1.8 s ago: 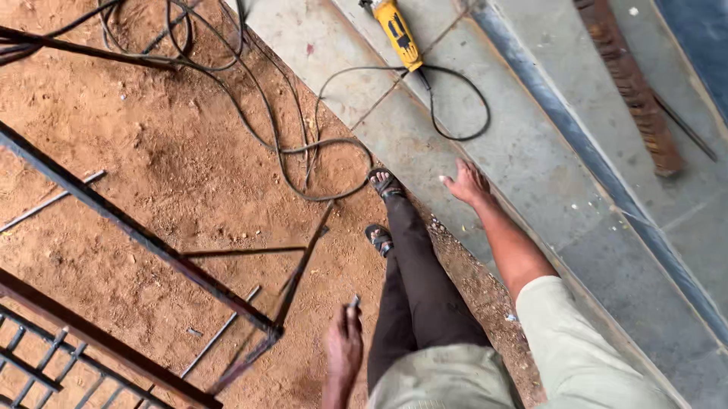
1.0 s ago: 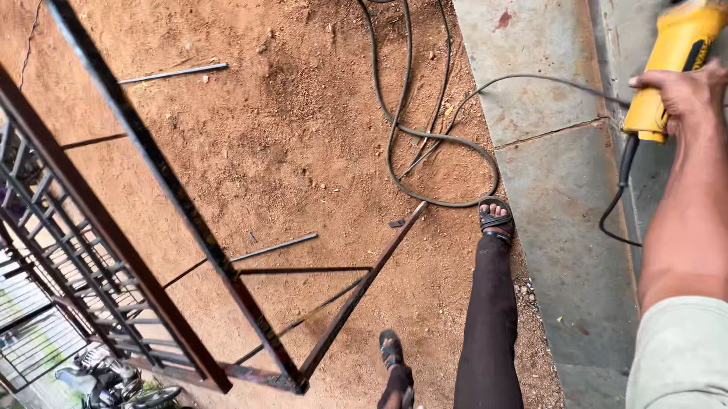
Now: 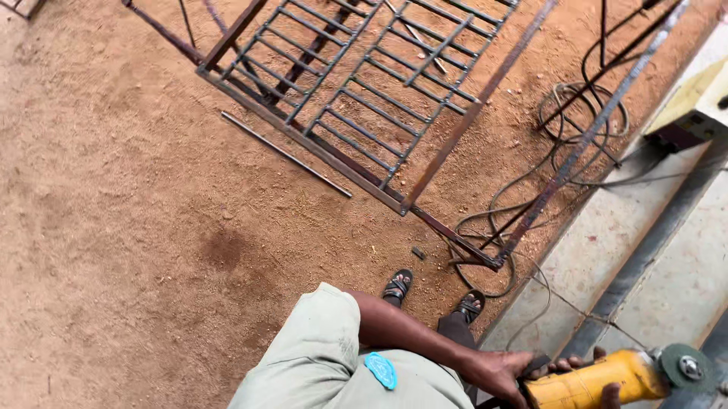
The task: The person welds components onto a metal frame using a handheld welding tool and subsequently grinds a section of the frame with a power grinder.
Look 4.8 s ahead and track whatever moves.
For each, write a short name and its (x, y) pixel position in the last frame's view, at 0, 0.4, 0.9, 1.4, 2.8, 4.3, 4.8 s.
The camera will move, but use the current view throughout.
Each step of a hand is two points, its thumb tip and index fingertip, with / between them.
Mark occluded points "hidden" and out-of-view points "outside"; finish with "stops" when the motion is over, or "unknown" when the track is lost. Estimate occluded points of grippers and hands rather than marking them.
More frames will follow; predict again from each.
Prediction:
yellow angle grinder: (614, 381) (598, 368) (610, 348) (606, 338) (527, 312) (524, 298) (525, 299)
short steel rod piece: (536, 364) (534, 353) (536, 334) (502, 257) stops
left hand: outside/(537, 379) (520, 398)/(529, 369) (539, 390)/(538, 359) (494, 257)/(496, 253) (483, 258)/(501, 251) stops
right hand: (599, 370)/(583, 347) (585, 348)/(576, 332) (602, 345)/(594, 334) (578, 341)/(596, 335) (499, 327)/(525, 324) (502, 317)/(527, 309) (502, 317)/(527, 308)

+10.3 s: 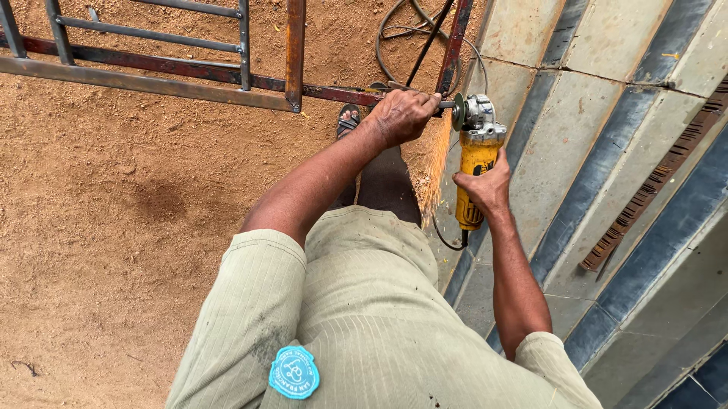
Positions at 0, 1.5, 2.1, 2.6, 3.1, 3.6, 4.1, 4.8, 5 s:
yellow angle grinder: (475, 165) (476, 166) (515, 199) (606, 170) (653, 140) outside outside outside outside
short steel rod piece: (442, 105) (445, 103) (453, 109) (512, 147) (652, 136) outside outside outside (727, 34)
left hand: (423, 109)/(435, 94) (426, 107)/(437, 93) (442, 112)/(446, 114) (504, 149)/(505, 151) (647, 180)/(660, 150) outside outside outside/(706, 57) (722, 34)/(693, 70)
right hand: (458, 173)/(482, 149) (458, 176)/(484, 150) (489, 202)/(522, 187) (580, 170)/(594, 161) (648, 131)/(634, 132) outside outside outside outside

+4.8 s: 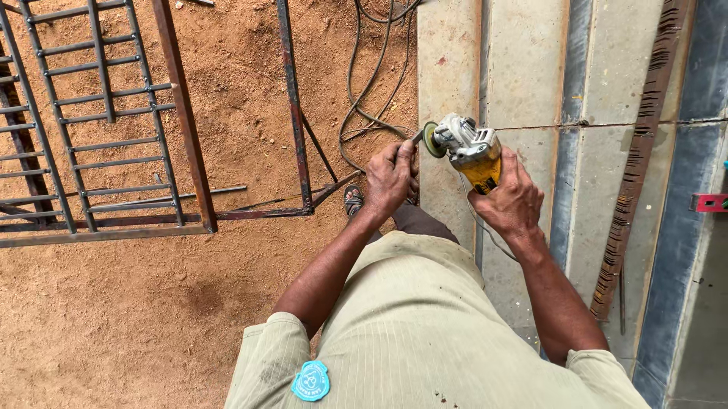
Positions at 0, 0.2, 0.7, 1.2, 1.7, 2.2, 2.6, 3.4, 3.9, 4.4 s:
yellow angle grinder: (474, 159) (477, 157) (478, 154) (493, 165) (509, 138) (486, 166) (500, 166) (535, 130) stops
short steel rod piece: (414, 141) (414, 139) (414, 144) (423, 142) (471, 173) (458, 174) (451, 175) (368, 206) (393, 190) (368, 102)
left hand: (409, 143)/(414, 155) (404, 143)/(413, 163) (399, 142)/(410, 164) (412, 147)/(426, 163) (481, 194)/(465, 167) (483, 206)/(483, 182) (459, 178)/(443, 181) (376, 205)/(371, 217) (395, 194)/(389, 198) (375, 107)/(374, 109)
right hand: (478, 191)/(500, 148) (478, 192)/(500, 148) (478, 189)/(500, 143) (476, 179)/(504, 146) (501, 132)/(493, 135) (477, 160)/(468, 165) (499, 157)/(489, 162) (518, 148)/(540, 146) (519, 154)/(542, 145) (449, 170)/(457, 162)

